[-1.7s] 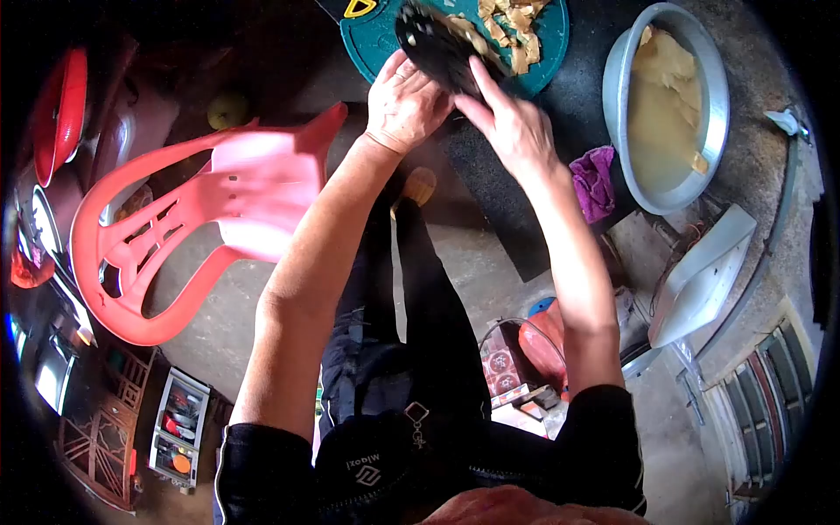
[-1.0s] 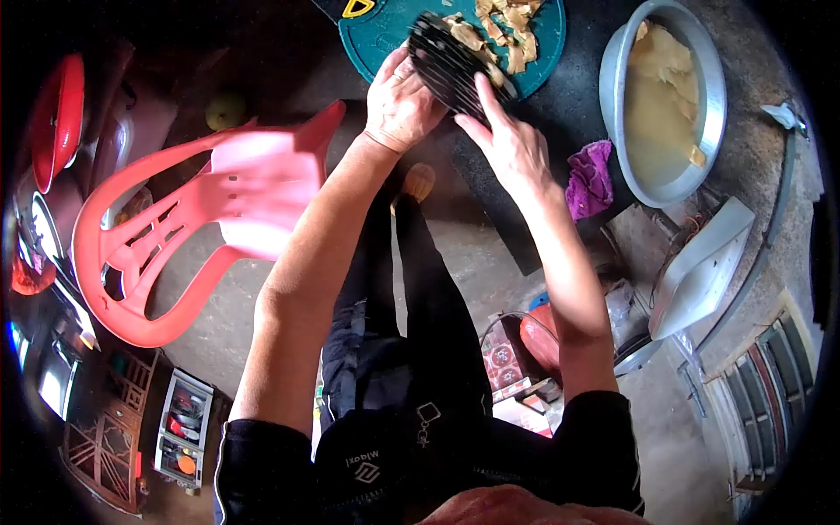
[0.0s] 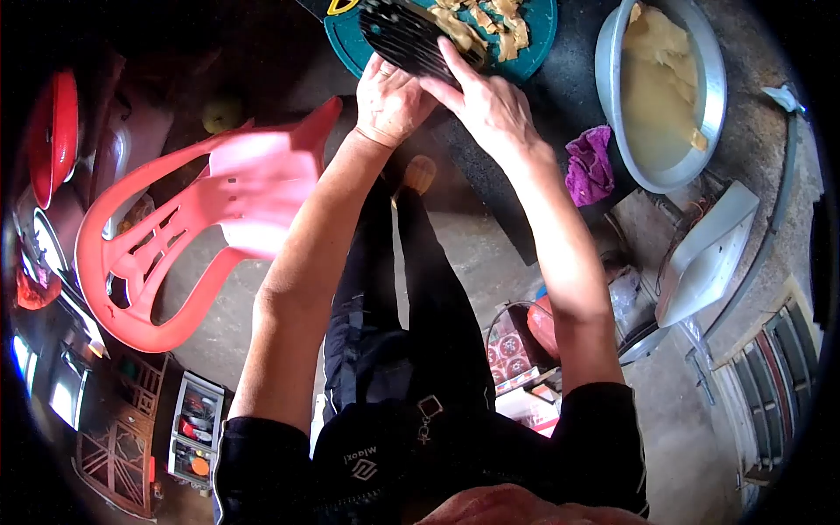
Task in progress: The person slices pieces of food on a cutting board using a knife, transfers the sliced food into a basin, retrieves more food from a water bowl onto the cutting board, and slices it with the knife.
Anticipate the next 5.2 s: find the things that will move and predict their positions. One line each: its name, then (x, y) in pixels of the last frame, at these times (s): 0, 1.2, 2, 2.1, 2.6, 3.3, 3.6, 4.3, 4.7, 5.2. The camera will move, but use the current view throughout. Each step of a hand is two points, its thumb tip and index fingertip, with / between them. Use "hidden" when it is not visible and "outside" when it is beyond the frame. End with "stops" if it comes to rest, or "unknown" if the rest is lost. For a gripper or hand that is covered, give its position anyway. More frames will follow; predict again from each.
black ridged cleaver: (417, 42) (421, 50) (489, 21) (434, 42) (419, 47) (444, 28) (447, 86) (414, 44) (427, 38) (469, 93)
tan slab of soaked food: (453, 26) (446, 23) (438, 44) (442, 28) (439, 26) (424, 46) (434, 34) stops
left hand: (432, 89)/(433, 67) (435, 99)/(433, 73) (438, 90)/(450, 60) (437, 97)/(444, 67) (435, 99)/(433, 75) (430, 89)/(440, 59) (423, 101)/(429, 69) (427, 94)/(428, 70) (429, 90)/(435, 66) (436, 86)/(442, 68)
right hand: (431, 88)/(451, 39) (434, 99)/(458, 48) (466, 58)/(477, 11) (463, 92)/(479, 41) (437, 96)/(459, 45) (470, 75)/(478, 36) (462, 138)/(482, 84) (439, 87)/(453, 38) (445, 78)/(461, 34) (483, 145)/(503, 100)

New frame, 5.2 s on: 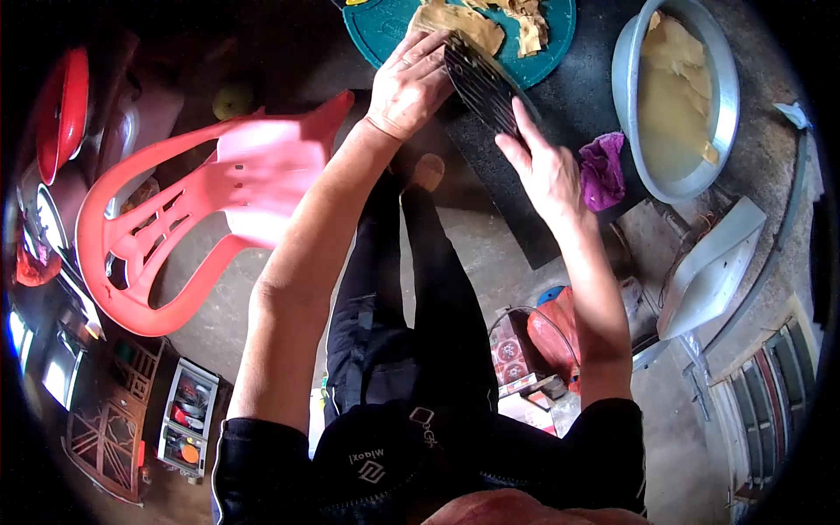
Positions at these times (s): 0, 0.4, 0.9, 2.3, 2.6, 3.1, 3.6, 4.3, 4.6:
black ridged cleaver: (486, 89) (434, 37) (435, 23) (469, 78) (453, 54) (460, 44) (460, 58) (459, 75) (444, 56)
tan slab of soaked food: (457, 25) (488, 32) (491, 29) (465, 25) (475, 25) (484, 25) (462, 29) (462, 31) (470, 24)
right hand: (498, 143)/(519, 99) (447, 80)/(474, 33) (451, 57)/(461, 30) (477, 135)/(504, 86) (457, 99)/(487, 51) (468, 91)/(496, 43) (484, 110)/(505, 72) (472, 128)/(500, 86) (449, 104)/(486, 62)

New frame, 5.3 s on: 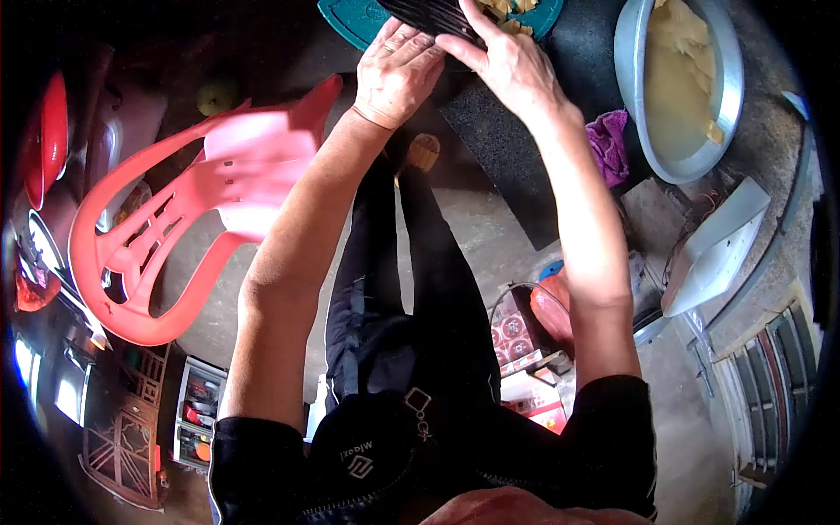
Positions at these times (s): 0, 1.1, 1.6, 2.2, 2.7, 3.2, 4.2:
black ridged cleaver: (433, 13) outside outside outside (655, 24) (594, 108) (520, 75)
tan slab of soaked food: hidden (450, 6) outside outside outside outside (453, 20)
pile of tan food slices: (514, 9) outside outside outside outside outside outside
left hand: (436, 58)/(440, 47) (456, 50)/(467, 27) (472, 41)/(462, 22) outside outside outside (439, 67)/(435, 23)
right hand: (447, 40)/outside outside outside outside/(599, 47) (641, 69)/(628, 92) (583, 164)/(579, 172) (541, 126)/(545, 118)

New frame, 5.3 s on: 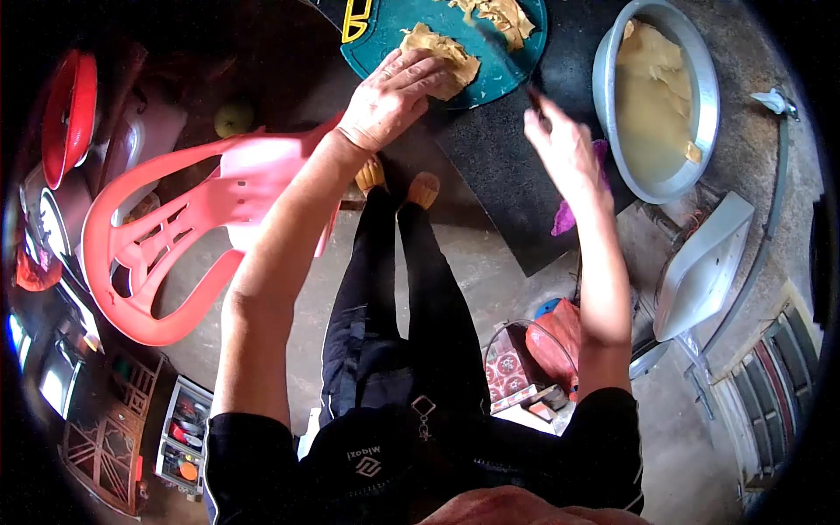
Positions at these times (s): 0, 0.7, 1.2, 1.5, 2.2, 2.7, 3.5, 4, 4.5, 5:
black ridged cleaver: (505, 55) (455, 92) (444, 77) (407, 42) (460, 51) (449, 80) (495, 20) (462, 78) (472, 81) (475, 67)
tan slab of soaked food: (441, 62) (434, 47) (438, 38) (434, 30) (429, 53) (451, 43) (442, 53) (439, 34) (440, 34) (426, 32)
left hand: (421, 97)/(446, 73) (431, 102)/(441, 80) (433, 101)/(438, 80) (435, 98)/(435, 86) (434, 95)/(443, 76) (432, 104)/(442, 85) (441, 87)/(449, 74) (435, 90)/(444, 73) (436, 88)/(442, 72) (438, 83)/(447, 70)
right hand: (528, 117)/(532, 97) (466, 143)/(484, 91) (450, 124)/(471, 69) (427, 88)/(443, 40) (494, 101)/(502, 70) (438, 103)/(453, 55) (488, 44)/(491, 22) (470, 128)/(488, 83) (477, 124)/(493, 79) (489, 113)/(501, 71)

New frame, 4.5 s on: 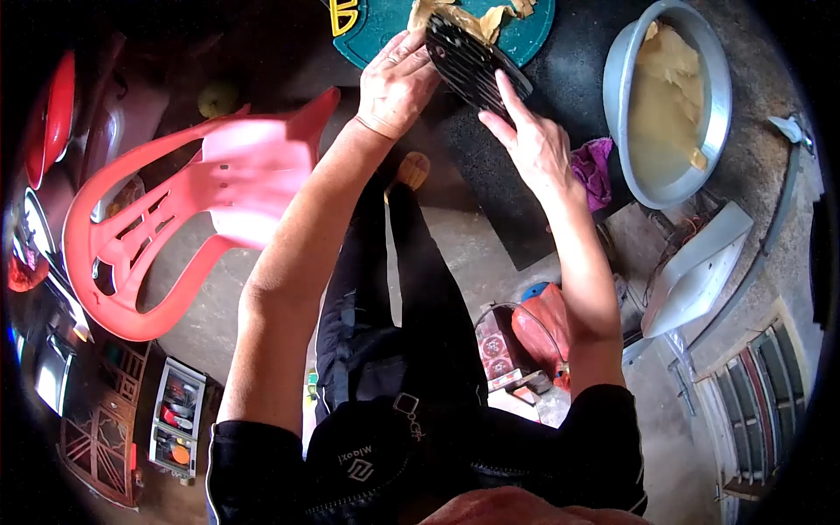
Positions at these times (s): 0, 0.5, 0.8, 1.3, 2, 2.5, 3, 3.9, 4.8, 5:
black ridged cleaver: (475, 68) (480, 53) (469, 8) (426, 43) (414, 31) (422, 22) (451, 18) (498, 30) (430, 59) (431, 57)
tan slab of soaked food: (446, 17) (432, 15) (446, 30) (446, 18) (448, 13) (470, 20) (440, 33) (443, 65) (457, 39) (462, 38)
pile of tan food slices: (522, 7) (522, 7) (522, 7) (522, 7) (522, 7) (522, 7) (522, 7) (513, 7) (512, 21) (512, 21)
left hand: (434, 74)/(442, 57) (437, 68)/(448, 55) (443, 63)/(454, 50) (428, 76)/(431, 72) (425, 77)/(421, 75) (431, 70)/(437, 61) (439, 59)/(450, 47) (416, 103)/(439, 85) (430, 105)/(439, 93) (430, 100)/(440, 86)
right hand: (478, 116)/(499, 68) (492, 105)/(509, 60) (481, 51)/(485, 10) (447, 88)/(459, 37) (436, 80)/(455, 28) (443, 66)/(460, 18) (486, 59)/(489, 28) (537, 54)/(533, 83) (447, 114)/(461, 64) (450, 109)/(465, 60)

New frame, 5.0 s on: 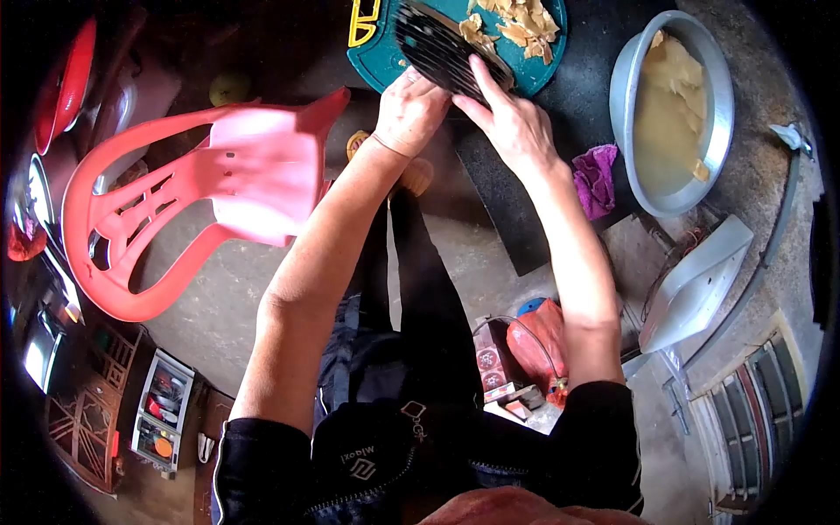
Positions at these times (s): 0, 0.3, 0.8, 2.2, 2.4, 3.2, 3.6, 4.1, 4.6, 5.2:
black ridged cleaver: (446, 52) (450, 46) (486, 104) (548, 25) (467, 76) (481, 81) (478, 55) (466, 84) (475, 81) (447, 38)
tan slab of soaked food: (476, 37) (474, 27) (476, 53) (471, 59) (467, 40) (468, 39) (462, 73) (471, 47) (470, 42) (470, 82)
left hand: (442, 95)/(453, 82) (449, 93)/(461, 77) (444, 94)/(454, 84) (458, 90)/(471, 72) (451, 98)/(463, 82) (451, 95)/(461, 81) (453, 89)/(466, 76) (445, 99)/(455, 89) (451, 95)/(456, 86) (450, 89)/(463, 78)
right hand: (462, 104)/(479, 57) (468, 95)/(486, 49) (498, 155)/(513, 105) (556, 8)/(532, 32) (503, 130)/(512, 78) (495, 129)/(510, 81) (503, 98)/(510, 61) (488, 136)/(500, 83) (488, 128)/(504, 76) (478, 74)/(485, 35)

